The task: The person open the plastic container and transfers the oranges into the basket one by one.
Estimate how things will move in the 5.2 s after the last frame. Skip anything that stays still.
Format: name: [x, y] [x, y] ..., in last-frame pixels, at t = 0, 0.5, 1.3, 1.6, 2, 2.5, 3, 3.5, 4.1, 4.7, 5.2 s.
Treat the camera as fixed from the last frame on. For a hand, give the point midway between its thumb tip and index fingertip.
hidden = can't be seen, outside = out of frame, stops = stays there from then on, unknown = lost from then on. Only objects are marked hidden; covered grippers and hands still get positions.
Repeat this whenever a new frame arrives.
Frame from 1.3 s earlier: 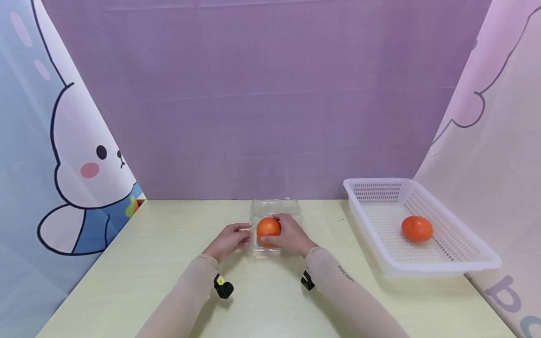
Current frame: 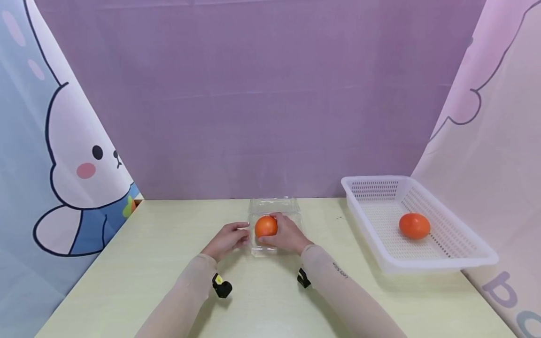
orange: [267, 229] [267, 229] [267, 227] [267, 226] [267, 225] [269, 223] [271, 222] [271, 221] [275, 219] [278, 217] [284, 215]
right hand: [262, 228] [262, 228] [263, 226] [263, 225] [263, 223] [265, 222] [266, 221] [267, 220] [271, 217] [274, 217] [279, 215]

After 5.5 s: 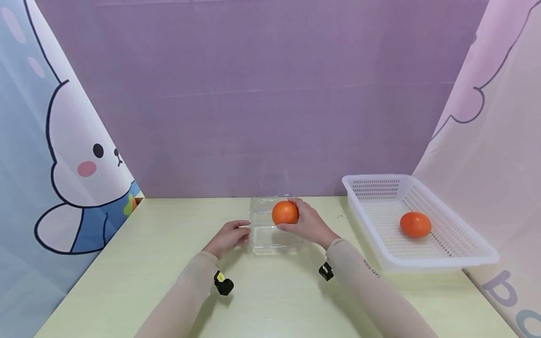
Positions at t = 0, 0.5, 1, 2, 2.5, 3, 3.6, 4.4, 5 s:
orange: [286, 214] [290, 210] [293, 207] [303, 197] [308, 195] [314, 190] [325, 185] [340, 181] [350, 179]
right hand: [280, 213] [285, 210] [289, 206] [300, 196] [304, 193] [310, 189] [322, 185] [337, 179] [347, 178]

